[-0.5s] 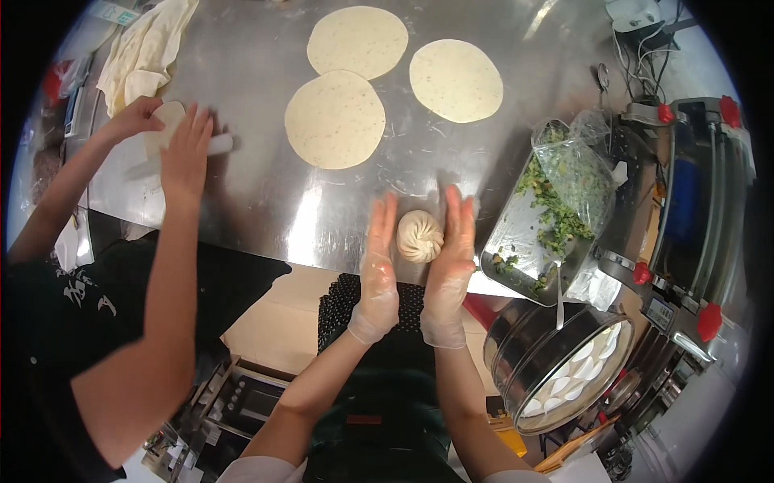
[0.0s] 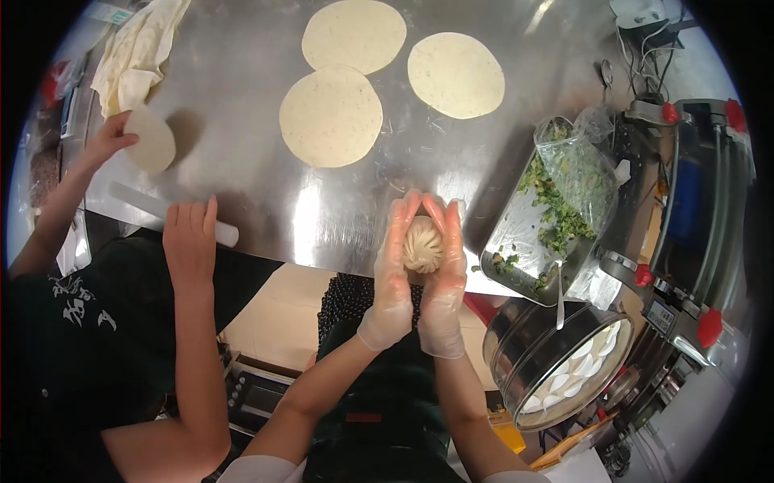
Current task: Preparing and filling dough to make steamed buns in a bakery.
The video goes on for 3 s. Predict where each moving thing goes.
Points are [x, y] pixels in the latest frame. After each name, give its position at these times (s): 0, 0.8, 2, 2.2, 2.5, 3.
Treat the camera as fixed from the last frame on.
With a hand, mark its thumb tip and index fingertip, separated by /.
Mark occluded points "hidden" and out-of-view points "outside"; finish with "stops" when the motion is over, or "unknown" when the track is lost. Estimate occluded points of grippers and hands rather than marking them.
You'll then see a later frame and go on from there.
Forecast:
left hand: [387, 279]/[394, 197] [386, 278]/[396, 201] [385, 284]/[389, 207] [398, 279]/[392, 206] [397, 282]/[385, 213] [389, 277]/[384, 200]
right hand: [468, 270]/[451, 200] [448, 286]/[444, 204] [486, 280]/[456, 205] [457, 277]/[449, 211] [467, 280]/[460, 211] [461, 290]/[459, 212]

